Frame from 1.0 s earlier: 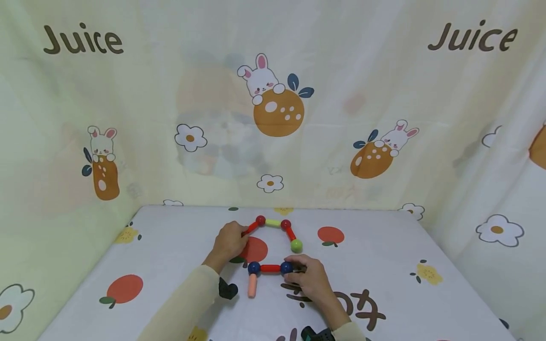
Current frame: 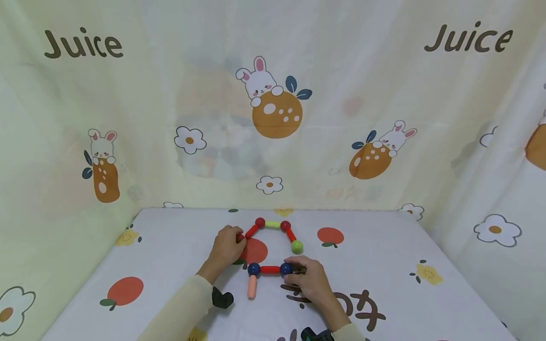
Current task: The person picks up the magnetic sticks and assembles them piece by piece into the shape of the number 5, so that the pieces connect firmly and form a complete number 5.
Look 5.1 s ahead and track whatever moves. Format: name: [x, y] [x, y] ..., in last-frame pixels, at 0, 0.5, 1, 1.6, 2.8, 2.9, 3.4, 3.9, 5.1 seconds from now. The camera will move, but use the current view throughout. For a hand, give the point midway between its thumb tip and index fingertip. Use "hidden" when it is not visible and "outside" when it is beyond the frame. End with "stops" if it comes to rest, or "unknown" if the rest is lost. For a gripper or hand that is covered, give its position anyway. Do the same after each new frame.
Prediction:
red magnetic ball: [240, 238] [234, 243] [233, 253] [244, 279] [249, 300] [249, 301] [250, 300] [251, 300] [253, 303]
left hand: [255, 235] [250, 241] [250, 250] [262, 276] [270, 299] [271, 299] [271, 297] [274, 295] [267, 280]

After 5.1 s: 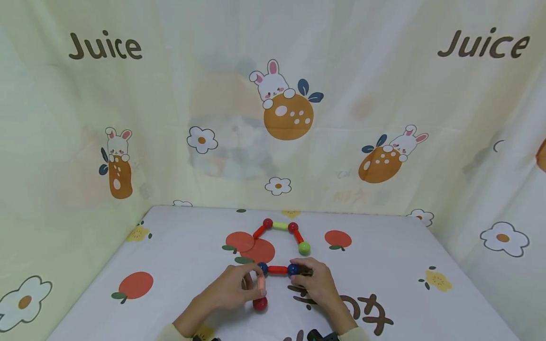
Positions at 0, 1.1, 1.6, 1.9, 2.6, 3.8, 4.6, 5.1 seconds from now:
red magnetic stick: [259, 232] [259, 232] [259, 232] [260, 231] [261, 232] [257, 243] [261, 250] [263, 257]
left hand: [275, 280] [267, 245] [268, 233] [270, 231] [272, 232] [270, 239] [273, 245] [276, 253]

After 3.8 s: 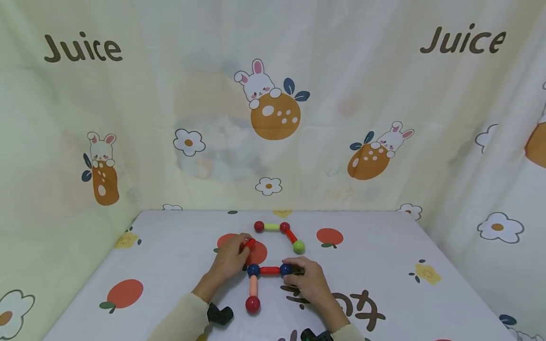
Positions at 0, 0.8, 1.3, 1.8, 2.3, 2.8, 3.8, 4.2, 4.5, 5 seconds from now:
red magnetic stick: [248, 244] [252, 251] [254, 258] [265, 283] [268, 297] [270, 301] [272, 306] stops
left hand: [261, 240] [264, 245] [268, 254] [276, 280] [278, 294] [279, 298] [280, 302] [274, 286] [270, 281] [269, 281]
right hand: [292, 265] [291, 266] [291, 266] [292, 266] [292, 265] [292, 265] [291, 264] [291, 263] [291, 257] [300, 241]

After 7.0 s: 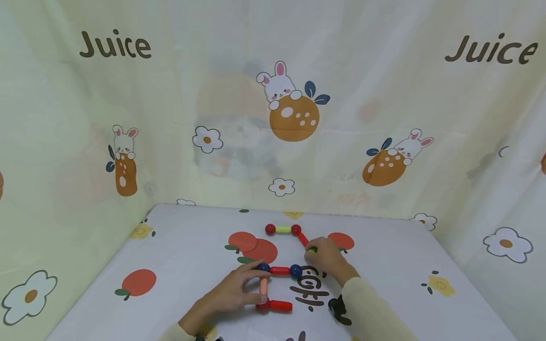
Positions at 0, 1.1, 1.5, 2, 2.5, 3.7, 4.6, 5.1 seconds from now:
green magnetic ball: [311, 252] [319, 253] [320, 249] [319, 255] [316, 276] [305, 291] [297, 299] [299, 297]
right hand: [312, 251] [319, 247] [321, 242] [322, 249] [316, 270] [305, 287] [293, 304] [293, 299]

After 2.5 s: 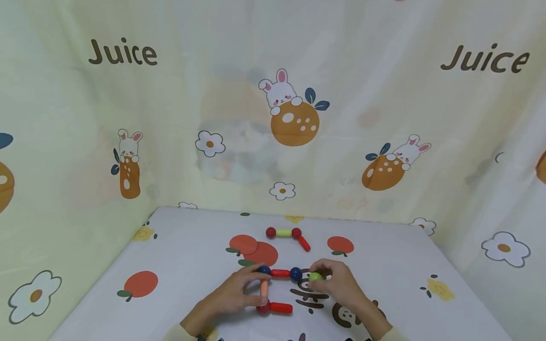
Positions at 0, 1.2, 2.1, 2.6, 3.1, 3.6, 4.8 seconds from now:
green magnetic ball: [316, 278] [305, 293] [298, 301] [299, 299] [299, 300] [298, 299] [299, 304]
right hand: [316, 273] [305, 289] [293, 306] [293, 301] [294, 300] [293, 298] [299, 250]

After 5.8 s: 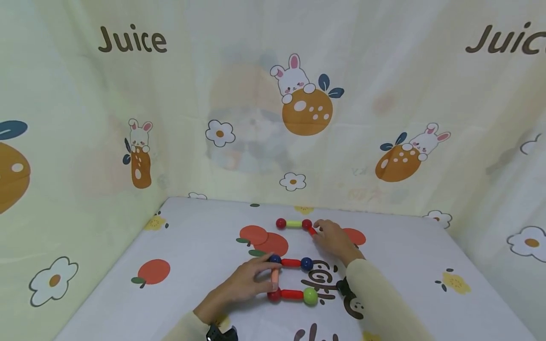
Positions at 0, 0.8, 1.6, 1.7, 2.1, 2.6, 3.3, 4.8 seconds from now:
red magnetic stick: [313, 233] [313, 234] [313, 237] [314, 237] [317, 237] [316, 234] [319, 249] [321, 302]
right hand: [321, 230] [316, 236] [316, 239] [316, 239] [319, 237] [320, 231] [322, 243] [322, 290]

